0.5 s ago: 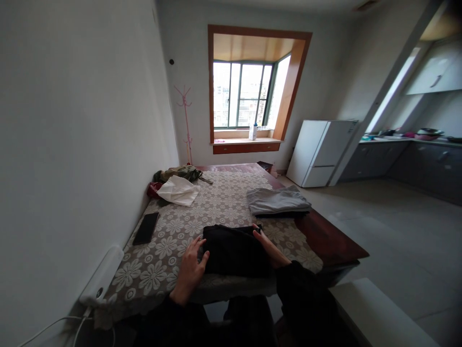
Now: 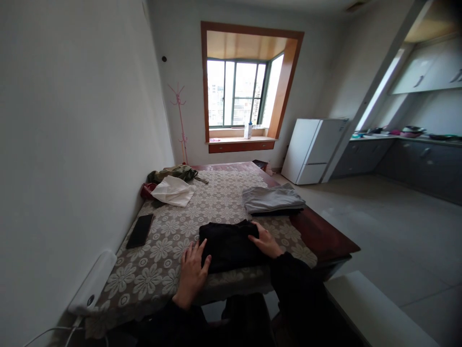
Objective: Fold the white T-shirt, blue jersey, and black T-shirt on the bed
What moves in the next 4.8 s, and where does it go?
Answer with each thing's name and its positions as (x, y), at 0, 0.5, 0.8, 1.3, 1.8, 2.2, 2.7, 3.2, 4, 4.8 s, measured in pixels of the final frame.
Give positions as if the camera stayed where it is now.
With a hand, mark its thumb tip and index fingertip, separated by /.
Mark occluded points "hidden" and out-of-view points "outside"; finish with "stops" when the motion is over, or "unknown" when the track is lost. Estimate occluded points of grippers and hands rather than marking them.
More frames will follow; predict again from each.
black T-shirt: (230, 246) (231, 246) (238, 243) (249, 221) (253, 188) (262, 184) (266, 192) (262, 186) (270, 197) (273, 196)
left hand: (208, 257)/(206, 241) (208, 246)/(210, 239) (217, 244)/(226, 235) (225, 223)/(227, 209) (223, 215)/(222, 208) stops
right hand: (251, 235)/(250, 221) (254, 240)/(258, 234) (256, 238)/(258, 231) (273, 221)/(270, 214) (253, 173)/(254, 170) (267, 168)/(271, 170) (277, 176)/(279, 177) (270, 169)/(271, 168) (284, 188)/(286, 188) (255, 190)/(254, 183)

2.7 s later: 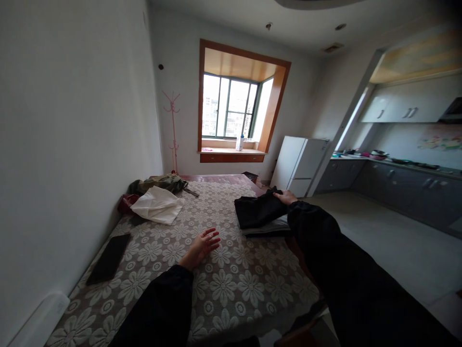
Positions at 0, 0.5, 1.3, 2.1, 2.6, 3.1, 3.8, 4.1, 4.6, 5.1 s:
black T-shirt: (260, 210) (256, 204) (264, 215) (268, 215) stops
white T-shirt with dark print: (157, 205) (157, 205) (157, 205) (157, 205) (157, 205) (157, 205) (160, 202) (175, 227) (193, 297) (191, 299)
left hand: (214, 235)/(215, 230) (214, 234)/(215, 230) (213, 234)/(214, 230) (213, 234)/(214, 231) (213, 235)/(214, 231) (212, 235)/(213, 231) (170, 219)/(171, 217) (182, 239)/(183, 239) outside/(225, 336) (159, 325)/(153, 309)
right hand: (272, 193)/(274, 194) (266, 186)/(266, 185) (278, 206)/(281, 206) (249, 208)/(248, 200) (249, 211)/(251, 203) (243, 208)/(250, 201) (243, 209)/(250, 202) (238, 212)/(244, 203) (235, 344)/(231, 302) (224, 321)/(218, 275)

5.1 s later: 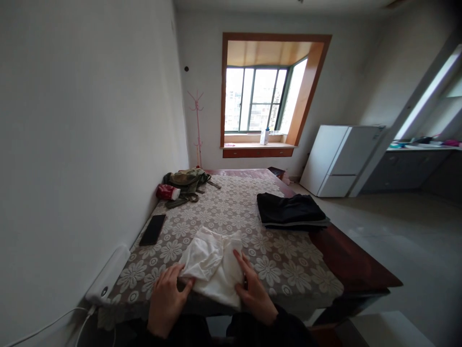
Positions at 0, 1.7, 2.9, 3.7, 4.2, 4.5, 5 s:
white T-shirt with dark print: (213, 265) (236, 263) (222, 266) (249, 264) (250, 264) (232, 259) (216, 244)
left hand: (189, 278)/(184, 267) (194, 280)/(193, 264) (229, 288)/(229, 257) (201, 263)/(196, 250) (196, 259)/(199, 244) (173, 247)/(175, 229) (163, 245)/(165, 232)
right hand: (240, 286)/(235, 251) (282, 254)/(279, 242) (238, 267)/(239, 250) (298, 253)/(296, 238) (302, 250)/(301, 234) (291, 240)/(289, 224) (269, 234)/(264, 219)

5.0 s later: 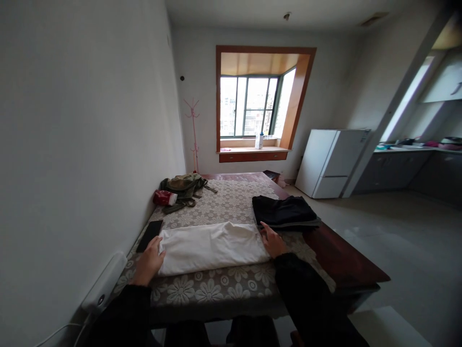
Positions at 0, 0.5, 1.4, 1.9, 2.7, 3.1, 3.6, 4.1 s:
white T-shirt with dark print: (213, 248) (208, 245) (206, 246) (207, 250) (209, 270) (208, 272) (212, 272) (214, 273)
left hand: (161, 250)/(163, 238) (194, 248)/(193, 236) (172, 234)/(174, 231) (158, 255)/(161, 252) (144, 316)/(155, 303) (140, 317)/(144, 307) (138, 321)/(143, 307) (140, 319)/(148, 302)
right hand: (264, 236)/(260, 222) (232, 242)/(228, 232) (238, 229)/(233, 227) (253, 247)/(250, 249) (269, 286)/(259, 278) (274, 282)/(276, 285) (286, 291)/(292, 303) (287, 284)/(285, 277)

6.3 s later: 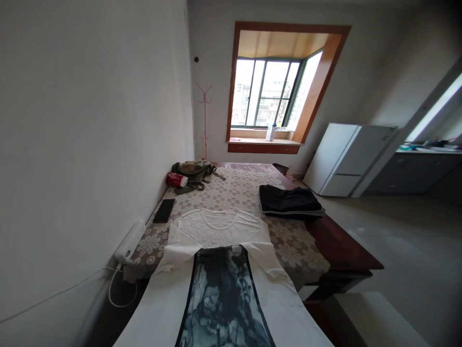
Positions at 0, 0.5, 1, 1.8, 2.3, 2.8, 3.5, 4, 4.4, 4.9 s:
white T-shirt with dark print: hidden hidden (223, 256) (220, 246) (218, 248) (220, 245) (220, 253) (220, 264) (220, 265) (220, 230)

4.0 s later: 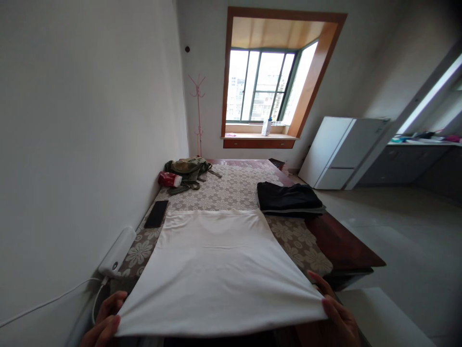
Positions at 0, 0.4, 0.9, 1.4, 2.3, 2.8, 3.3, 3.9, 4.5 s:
white T-shirt with dark print: (219, 273) (218, 275) (217, 234) (217, 233) stops
right hand: (322, 298)/(311, 299) (335, 302)/(326, 308) (264, 222)/(259, 213) (265, 225)/(258, 213) (223, 229)/(222, 217) stops

